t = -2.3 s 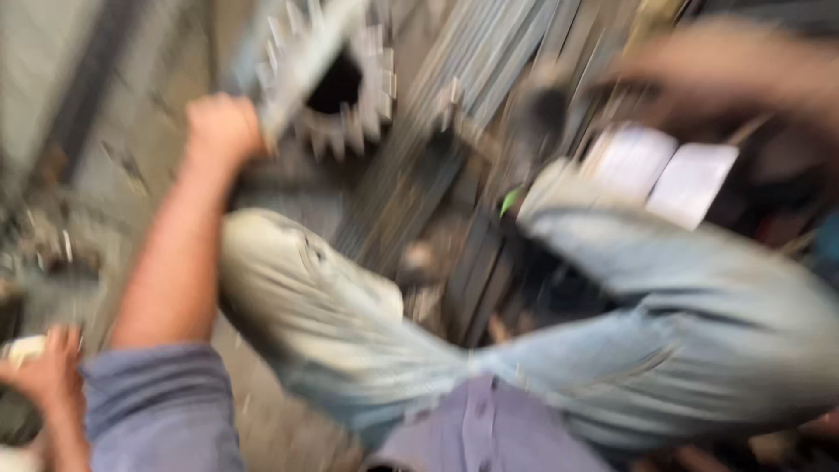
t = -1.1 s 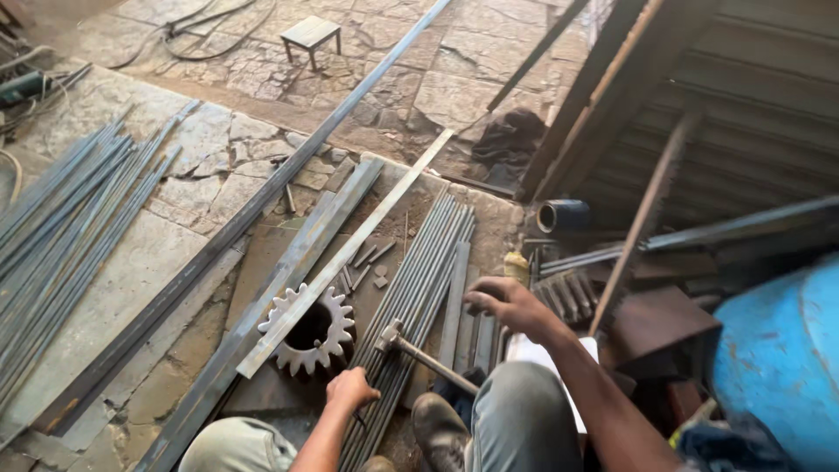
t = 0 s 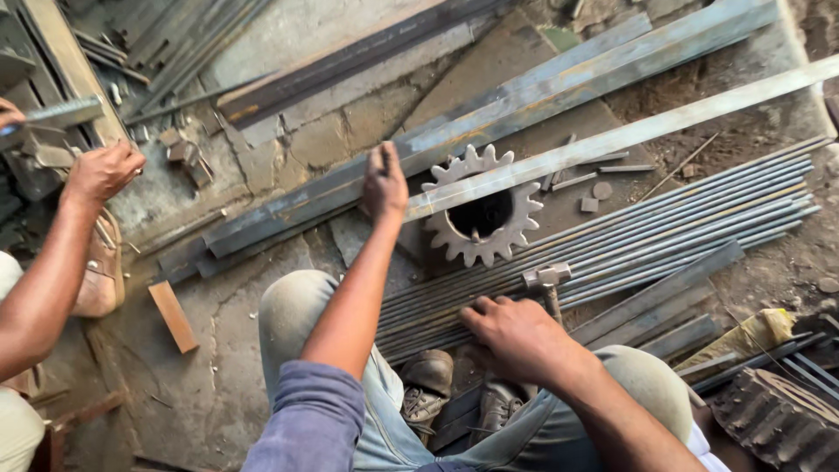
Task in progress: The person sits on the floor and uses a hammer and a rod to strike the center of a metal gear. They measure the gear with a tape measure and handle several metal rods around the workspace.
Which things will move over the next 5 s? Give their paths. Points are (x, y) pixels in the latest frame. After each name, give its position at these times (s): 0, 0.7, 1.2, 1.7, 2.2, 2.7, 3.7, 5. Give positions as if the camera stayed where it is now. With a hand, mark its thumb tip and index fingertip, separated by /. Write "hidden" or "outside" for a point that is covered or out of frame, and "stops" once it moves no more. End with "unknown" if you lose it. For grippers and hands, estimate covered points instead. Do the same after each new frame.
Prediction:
long flat steel strip: (636, 134) (610, 97) (615, 93) (625, 94) (663, 123) (669, 124) (653, 127) (660, 137)
left hand: (386, 144)/(385, 149) (400, 142)/(389, 142) (389, 148)/(384, 142) (394, 153)/(390, 151) (401, 161)/(398, 161) (408, 166)/(402, 168) (413, 165)/(406, 170) (415, 157)/(407, 158)
right hand: (476, 353)/(470, 317) (476, 384)/(471, 338) (480, 385)/(473, 338) (486, 365)/(485, 331) (479, 360)/(490, 328) (482, 352)/(492, 328) (486, 341)/(490, 322) (480, 351)/(494, 323)

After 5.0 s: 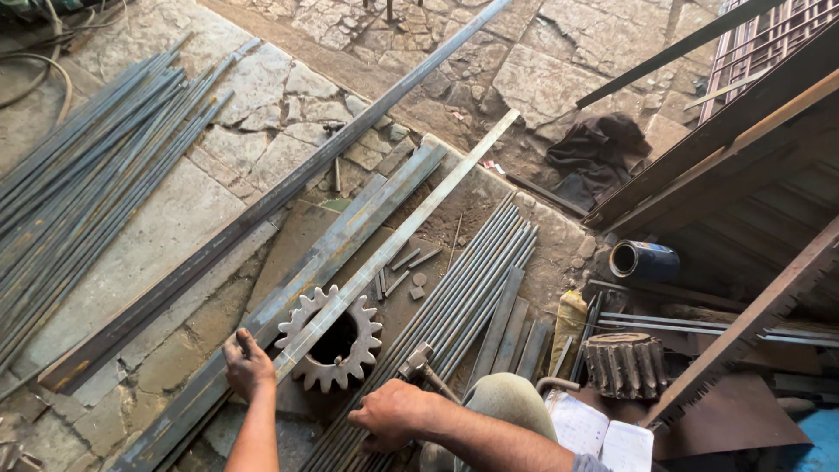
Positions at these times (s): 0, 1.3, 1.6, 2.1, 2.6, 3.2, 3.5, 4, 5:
long flat steel strip: (402, 233) (401, 212) (398, 221) (395, 226) (390, 230) (400, 226) (394, 223) (398, 222) (410, 219)

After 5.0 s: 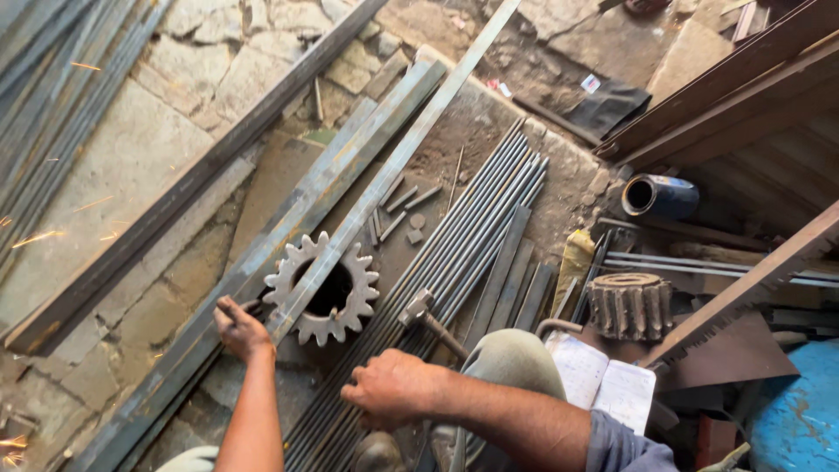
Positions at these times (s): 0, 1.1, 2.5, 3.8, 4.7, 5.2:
long flat steel strip: (400, 160) (402, 166) (400, 168) (399, 177) (405, 165) (390, 163)
dark bent-rod chisel holder: (244, 309) (251, 311) (249, 309) (252, 318) (233, 318) (222, 318)
left hand: (219, 298)/(233, 298) (227, 301)/(237, 305) (223, 293)/(228, 298) (232, 304)/(239, 310) (215, 309)/(213, 305) (223, 304)/(203, 307)
right hand: (368, 428)/(364, 396) (372, 399)/(361, 391) outside (423, 236)/(357, 222) (371, 419)/(320, 355) outside/(312, 429)

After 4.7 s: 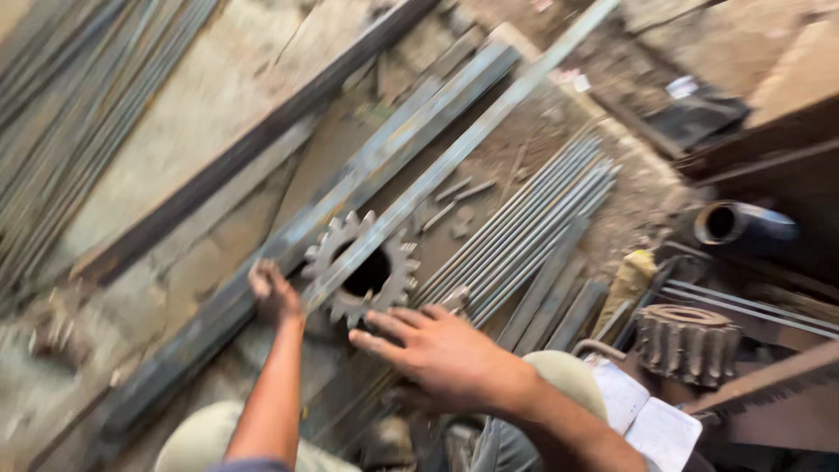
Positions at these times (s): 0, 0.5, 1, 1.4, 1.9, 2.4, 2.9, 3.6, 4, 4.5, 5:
long flat steel strip: (461, 151) (448, 147) (418, 146) (421, 148) (425, 162) (423, 155) (459, 156) (462, 145) (469, 150) stops
dark bent-rod chisel holder: (279, 277) (269, 275) (276, 279) (269, 272) (277, 271) (289, 279) (281, 277) (305, 293) stops
left hand: (264, 266)/(262, 261) (272, 264)/(254, 262) (275, 267)/(258, 267) (276, 263)/(257, 264) (285, 260)/(267, 262) (295, 266)/(270, 270) (292, 265)/(272, 264) (308, 280)/(300, 282) stops
right hand: (394, 403)/(354, 334) (383, 451)/(338, 400) (379, 439)/(336, 390) (383, 437)/(341, 385) (401, 328)/(369, 294) (369, 299)/(363, 295) (343, 341)/(331, 324) (353, 367)/(340, 351) stops

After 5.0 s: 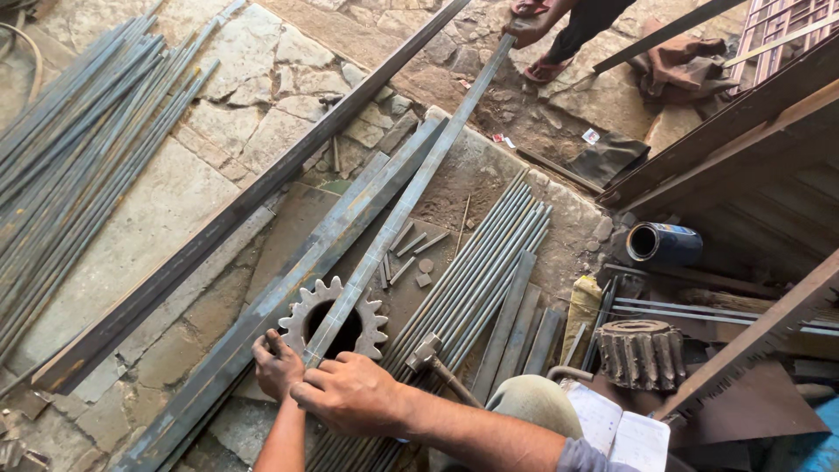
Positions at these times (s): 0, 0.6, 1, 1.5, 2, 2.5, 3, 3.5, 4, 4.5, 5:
long flat steel strip: (413, 191) (373, 210) (372, 216) (341, 241) (343, 265) stops
steel hammer: (446, 375) (446, 375) (446, 375) (446, 375) (446, 375) (446, 375) (446, 375) (446, 375) (446, 375) (428, 353) (426, 351)
dark bent-rod chisel holder: (271, 345) (263, 363) (257, 367) (274, 343) (293, 315) (284, 329) (284, 334) (286, 332) (284, 332) (286, 333) (300, 330)
short steel chisel: hidden hidden hidden (395, 330) (291, 336) (280, 342) (284, 343) (286, 341) (284, 341) (287, 342) (299, 341)
left hand: (271, 329)/(267, 337) (266, 342)/(234, 355) (255, 353)/(235, 360) (374, 355)/(356, 321) (307, 319)/(292, 311) (298, 331)/(277, 326) (305, 334)/(280, 331) (306, 334)/(278, 329) (305, 336)/(277, 330) (306, 335)/(280, 330) (319, 332)/(303, 326)
right hand: (312, 408)/(306, 396) (316, 465)/(297, 453) (308, 471)/(280, 454) (448, 336)/(448, 323) (424, 332)/(436, 305) (595, 286)/(550, 245) (470, 304)/(458, 307) (435, 332)/(464, 311) (435, 293)/(464, 255) (433, 371)/(442, 344) (432, 359)/(443, 356)

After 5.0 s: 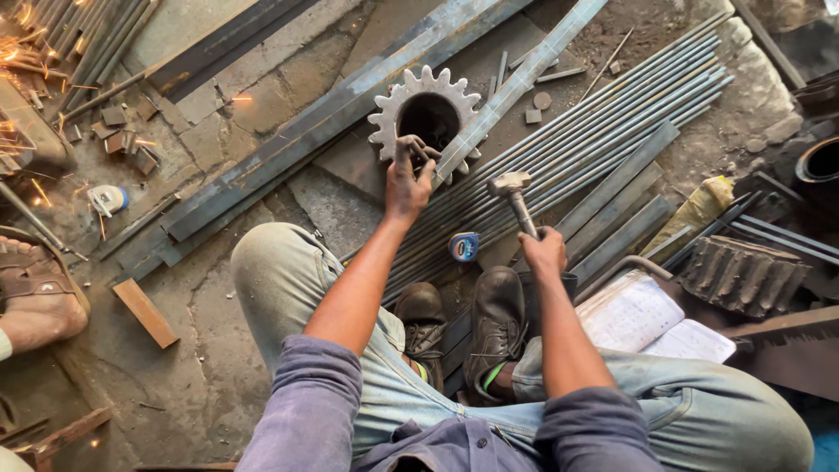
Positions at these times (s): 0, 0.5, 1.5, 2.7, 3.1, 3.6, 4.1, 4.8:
steel hammer: (526, 223) (545, 224) (526, 244) (541, 226) (535, 226) (532, 230) (544, 226) (556, 171)
dark bent-rod chisel holder: (416, 151) (413, 142) (414, 139) (430, 117) (431, 115) (433, 116) (463, 121) (457, 131)
short steel chisel: (422, 156) (417, 147) (417, 145) (427, 120) (429, 117) (430, 119) (466, 117) hidden
left hand: (432, 160)/(420, 148) (428, 148)/(409, 132) (430, 150)/(412, 133) (446, 124)/(430, 111) (443, 123)/(428, 108) (446, 123)/(428, 108) (468, 133)/(464, 111) (468, 133)/(470, 117)
right hand: (522, 234)/(534, 235) (528, 232)/(526, 243) (511, 241)/(512, 256) (541, 216)/(528, 244) (534, 220)/(520, 244) (533, 223)/(520, 247) (553, 225)/(532, 244) (551, 163)/(541, 195)

